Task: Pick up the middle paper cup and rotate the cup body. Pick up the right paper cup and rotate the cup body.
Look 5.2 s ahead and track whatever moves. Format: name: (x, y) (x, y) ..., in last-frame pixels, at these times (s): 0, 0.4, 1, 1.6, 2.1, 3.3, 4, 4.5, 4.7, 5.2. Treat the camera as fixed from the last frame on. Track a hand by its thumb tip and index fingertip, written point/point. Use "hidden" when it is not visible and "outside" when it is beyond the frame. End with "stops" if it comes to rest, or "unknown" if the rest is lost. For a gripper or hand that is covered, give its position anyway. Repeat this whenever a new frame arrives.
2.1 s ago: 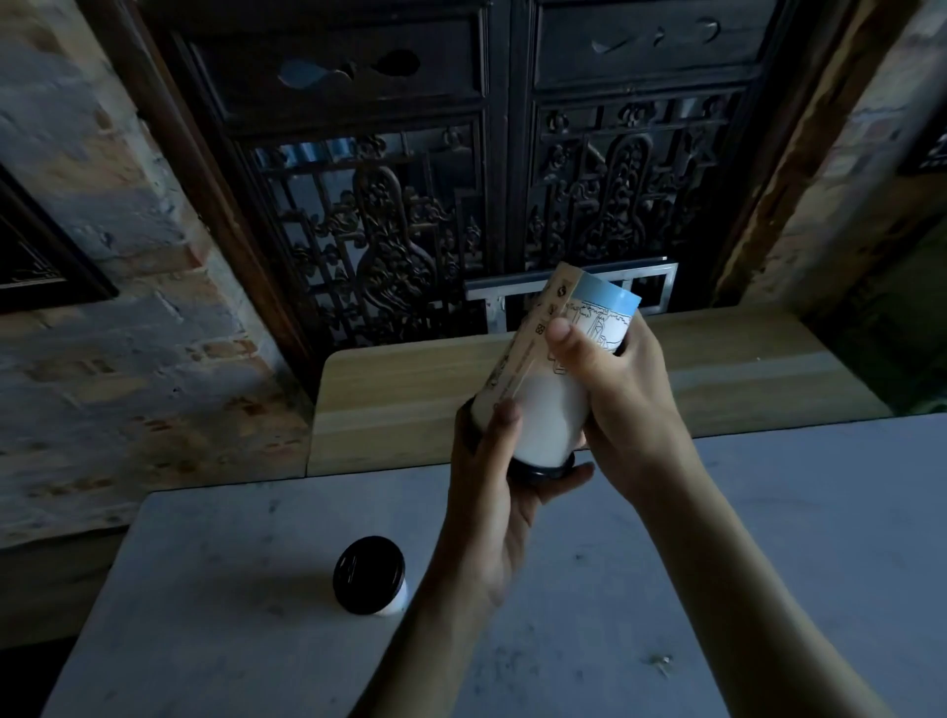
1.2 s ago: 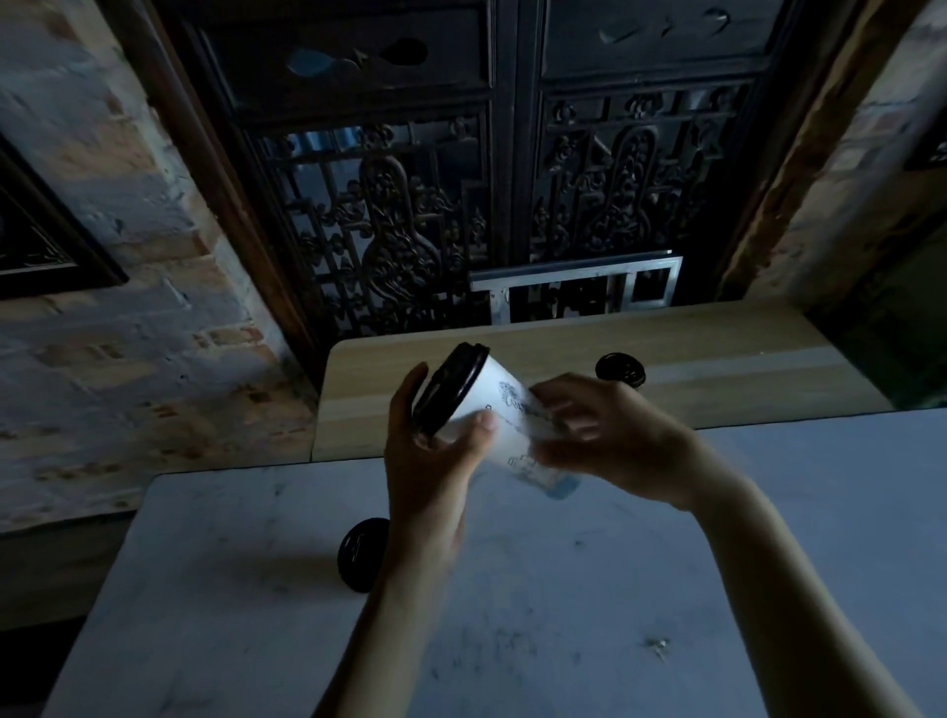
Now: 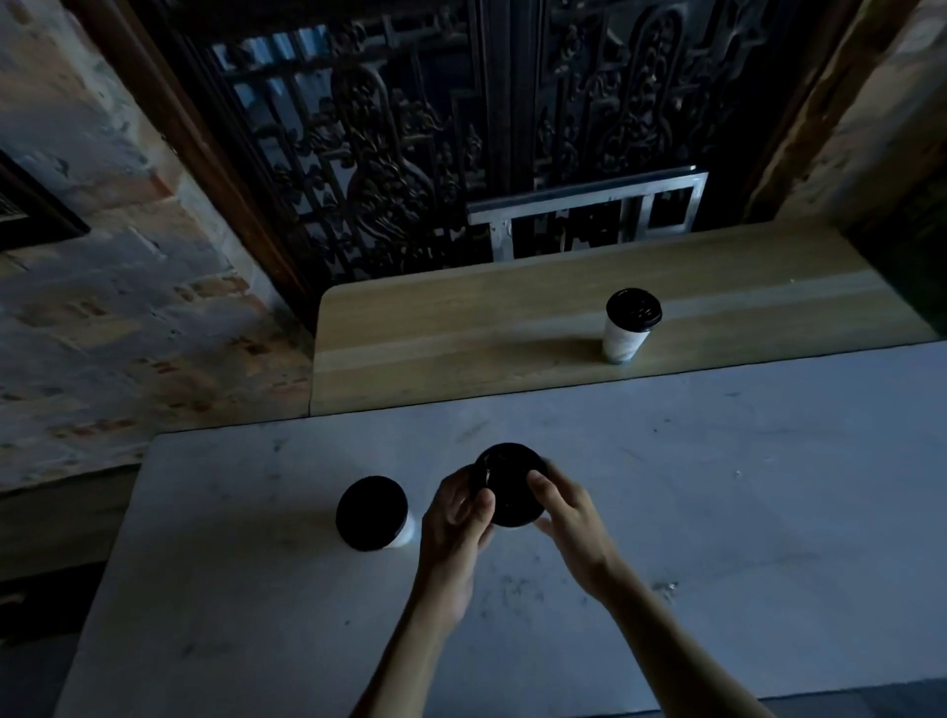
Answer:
white printed paper cup with black lid: (509, 486) (506, 507) (512, 521) stops
white printed paper cup with black lid: (629, 326) (629, 326) (629, 326) (629, 326) (629, 326) (629, 326) (624, 318) (622, 318) (627, 333) (637, 390)
left hand: (504, 489)/(485, 468) (482, 505)/(482, 493) (485, 529)/(485, 512) (496, 512)/(482, 504) (504, 481)/(479, 435) (655, 339)/(636, 293) (643, 322)/(634, 289) (628, 294)/(612, 287) (612, 289)/(615, 299) (597, 337)/(622, 332)
right hand: (526, 469)/(506, 457) (518, 486)/(504, 476) (521, 503)/(512, 489) (523, 505)/(514, 490) (542, 474)/(548, 435) (642, 357)/(671, 332) (608, 336)/(618, 319) (608, 349)/(620, 307) (612, 362)/(620, 309) (623, 424)/(629, 349)

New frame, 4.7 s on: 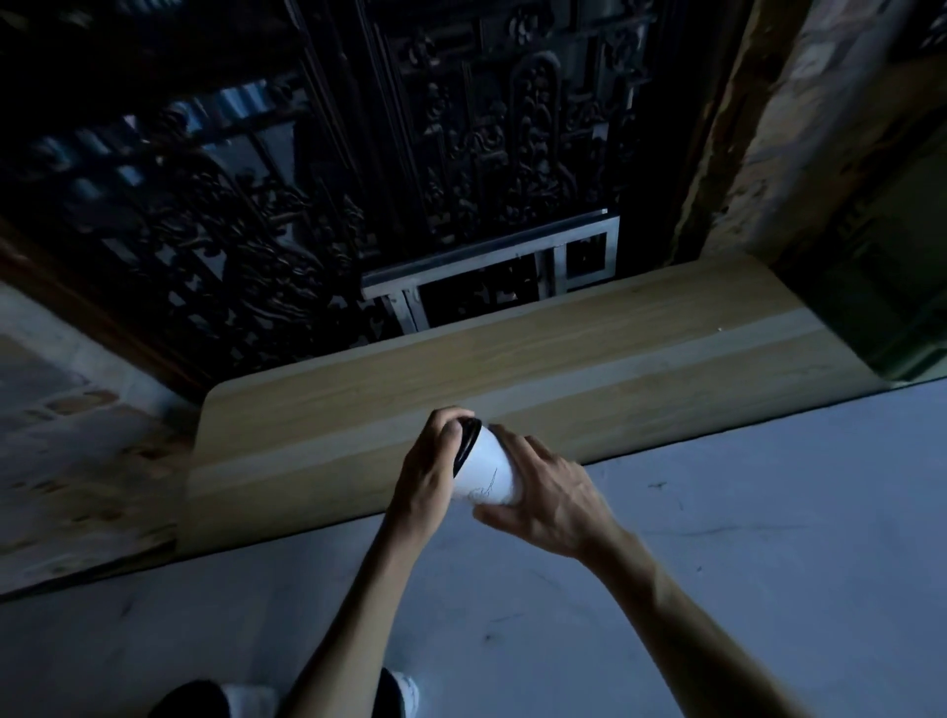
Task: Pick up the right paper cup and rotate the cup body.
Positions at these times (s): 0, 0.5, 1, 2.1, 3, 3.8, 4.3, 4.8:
white printed paper cup with black lid: (490, 466) (450, 607) (426, 684) outside outside outside outside outside
left hand: (455, 424)/(478, 419) (384, 544)/(434, 517) (340, 623)/(405, 570) (318, 607)/(382, 573) (301, 607)/(393, 579) (308, 597)/(385, 581) (288, 601)/(389, 558) (289, 624)/(340, 593)
right hand: (476, 505)/(491, 424) (429, 667)/(452, 531) outside/(418, 592) outside/(395, 647) outside outside/(394, 668) outside outside/(389, 663)

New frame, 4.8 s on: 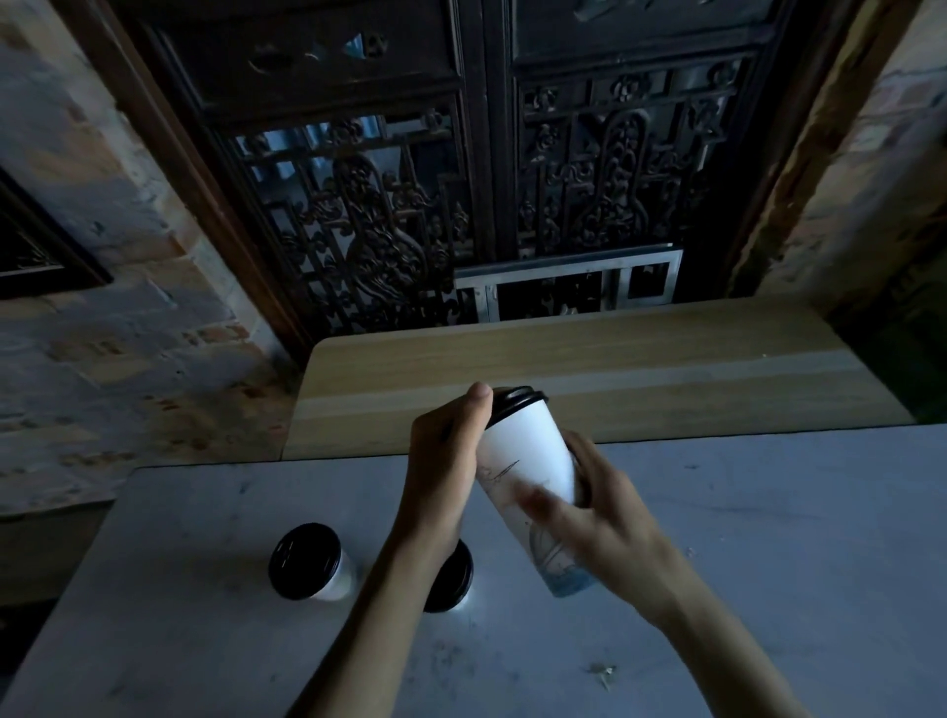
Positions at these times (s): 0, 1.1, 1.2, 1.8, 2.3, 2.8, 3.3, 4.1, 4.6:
white printed paper cup with black lid: (536, 489) (542, 502) (539, 510) (541, 439) (587, 394) (585, 405) (585, 405) (600, 413) (607, 418)
left hand: (485, 381)/(491, 401) (482, 393)/(516, 412) (488, 404)/(521, 408) (461, 397)/(502, 404) (504, 404)/(568, 397) (493, 409)/(559, 412) (497, 412)/(557, 408) (514, 416)/(570, 421) (513, 412)/(579, 430)
right hand: (520, 486)/(520, 440) (532, 485)/(507, 478) (529, 494)/(514, 486) (602, 406)/(574, 391) (560, 395)/(592, 361) (561, 401)/(583, 374) (568, 398)/(587, 375) (593, 384)/(591, 381) (600, 395)/(589, 397)

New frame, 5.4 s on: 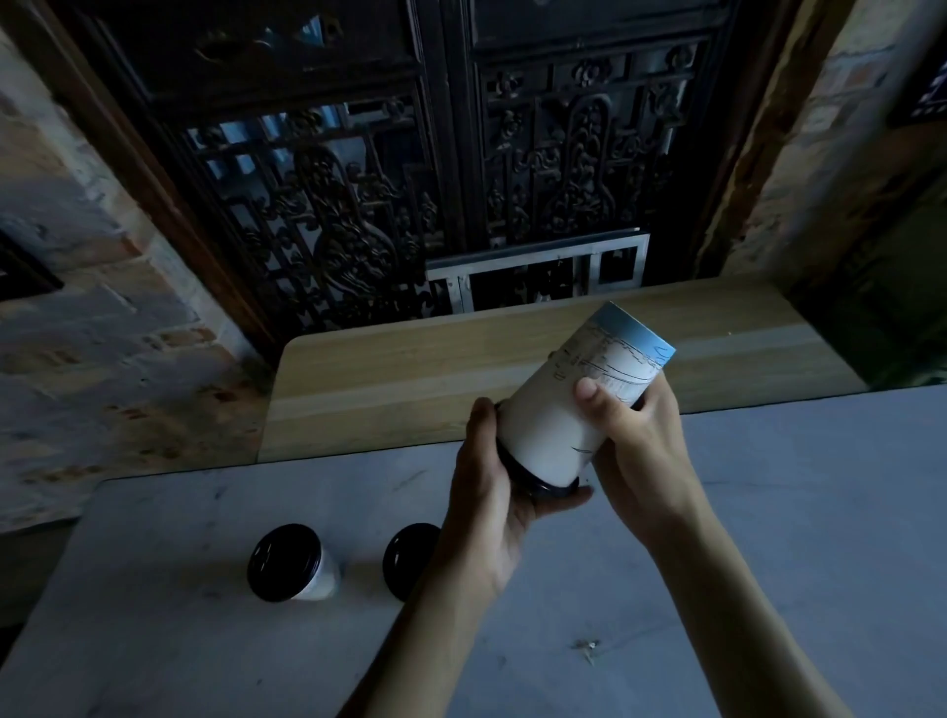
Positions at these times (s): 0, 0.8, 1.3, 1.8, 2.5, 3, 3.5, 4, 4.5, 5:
white printed paper cup with black lid: (579, 400) (574, 400) (575, 402) (575, 402) (577, 407) (573, 412) (548, 413) (551, 417) (561, 452) (549, 531)
left hand: (489, 395)/(545, 406) (499, 407)/(511, 394) (484, 400)/(547, 406) (497, 413)/(510, 391) (505, 416)/(512, 392) (513, 427)/(511, 400) (495, 423)/(500, 408) (478, 419)/(514, 411) (503, 433)/(534, 416) (514, 518)/(520, 499)
right hand: (570, 373)/(572, 366) (568, 374)/(571, 367) (564, 376)/(568, 365) (573, 376)/(571, 374) (578, 376)/(575, 363) (594, 382)/(567, 370) (538, 431)/(552, 378) (538, 443)/(551, 386) (621, 438)/(578, 408) (586, 515)/(554, 498)

